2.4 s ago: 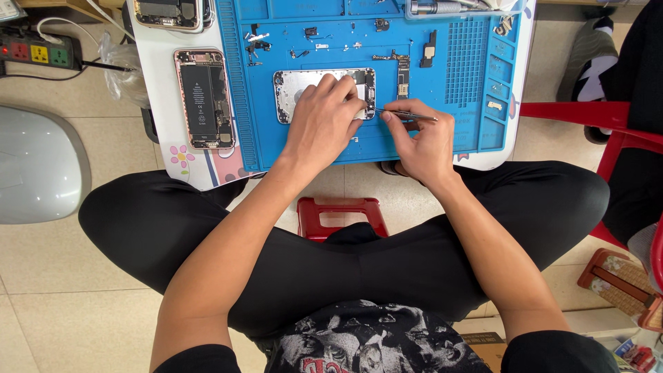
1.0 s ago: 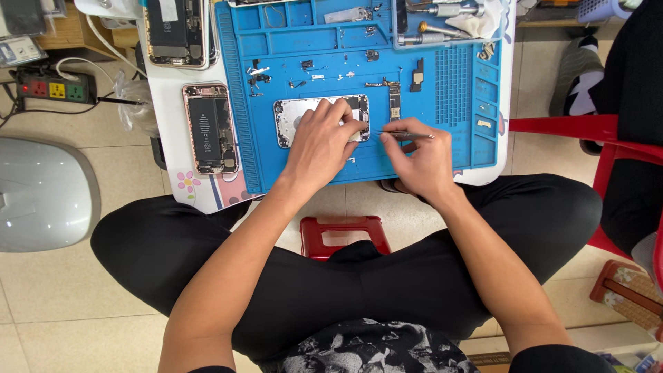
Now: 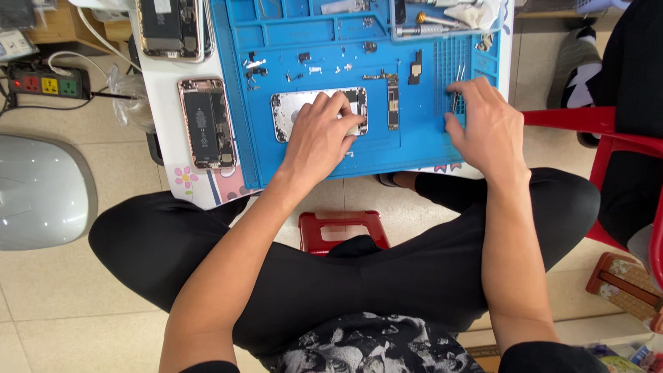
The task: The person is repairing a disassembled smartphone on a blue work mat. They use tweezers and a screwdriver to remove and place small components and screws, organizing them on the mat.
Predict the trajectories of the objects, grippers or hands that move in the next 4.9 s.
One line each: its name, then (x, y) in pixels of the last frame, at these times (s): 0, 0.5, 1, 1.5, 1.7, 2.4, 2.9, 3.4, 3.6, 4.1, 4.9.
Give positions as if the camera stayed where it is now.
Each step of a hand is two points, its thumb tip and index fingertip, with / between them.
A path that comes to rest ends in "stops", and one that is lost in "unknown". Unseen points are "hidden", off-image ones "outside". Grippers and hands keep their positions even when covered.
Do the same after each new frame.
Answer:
silver precision screwdriver: outside outside (451, 4) outside (491, 56) (394, 116) (396, 109) (392, 111) (390, 111) (383, 126) hidden
right hand: (450, 118)/(451, 92) (475, 36)/(467, 26) (452, 12)/outside (476, 4)/outside (480, 47)/(475, 55) (388, 108)/(389, 114) (389, 103)/(388, 109) (388, 104)/(389, 109) (385, 104)/(387, 110) (367, 120)/(382, 120) (370, 116)/(366, 108)

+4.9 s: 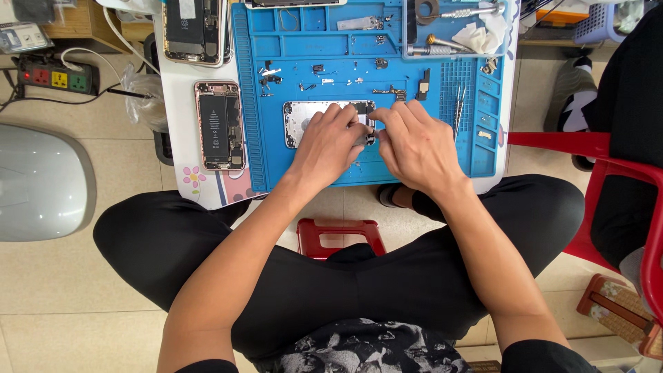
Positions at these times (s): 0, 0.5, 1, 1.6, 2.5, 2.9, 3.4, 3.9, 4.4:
silver precision screwdriver: hidden hidden hidden hidden (411, 124) (420, 136) (410, 129) (401, 129) (444, 104)
right hand: (382, 124)/(377, 116) (378, 122)/(376, 118) (380, 122)/(381, 115) (378, 123)/(377, 114) (388, 117)/(408, 99) (411, 109)/(391, 124) (402, 108)/(391, 125) (392, 110)/(389, 126) (430, 85)/(416, 104)

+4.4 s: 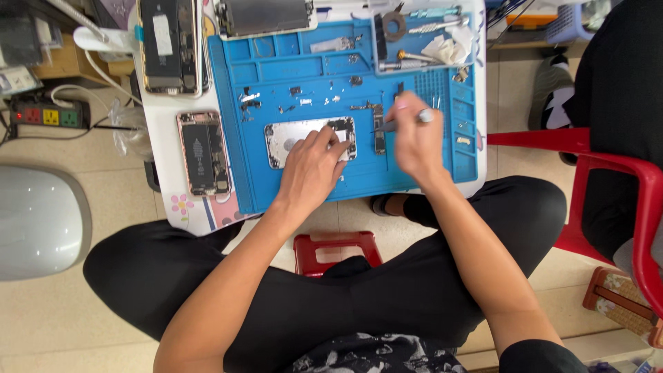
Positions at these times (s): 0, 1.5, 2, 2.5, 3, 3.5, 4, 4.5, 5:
metal tweezers: (437, 105) hidden (428, 131) (429, 167) (432, 165) (405, 168) (445, 167) (563, 243) (532, 290)
silver precision screwdriver: (412, 119) hidden (424, 41) stops
left hand: (338, 162)/(345, 147) (341, 162)/(347, 142) (341, 157)/(348, 135) (342, 161)/(347, 129) (344, 163)/(346, 135) stops
right hand: (397, 102)/(387, 120) (425, 100)/(431, 94) (435, 121)/(441, 98) (435, 139)/(425, 138) (404, 147)/(413, 127) (371, 161)/(370, 154) (397, 150)/(398, 147) (527, 212)/(521, 200) (481, 267)/(514, 252)

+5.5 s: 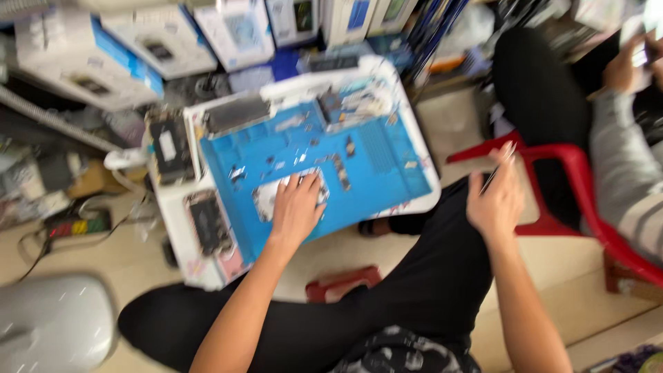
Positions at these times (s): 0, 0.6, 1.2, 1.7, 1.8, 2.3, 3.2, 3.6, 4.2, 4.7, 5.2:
metal tweezers: (495, 172) (452, 128) (380, 162) (361, 176) (361, 177) (354, 197) (340, 214) (340, 213) (358, 174) (352, 173) (352, 173)
left hand: (323, 203)/(318, 176) (322, 198)/(317, 176) (322, 196)/(320, 181) (321, 195)/(323, 187) (322, 194)/(323, 187) (318, 195)/(321, 189) (315, 201)/(320, 187) (317, 202)/(320, 186) (318, 194)/(315, 186) (319, 188)/(318, 184) (321, 186)/(318, 188)
right hand: (477, 176)/(493, 155) (430, 123)/(425, 113) (361, 165)/(360, 166) (345, 178)/(344, 179) (343, 179)/(342, 179) (337, 201)/(336, 202) (324, 221)/(323, 221) (323, 221)/(323, 221) (338, 179)/(340, 186) (333, 179)/(334, 183) (334, 178)/(336, 181)

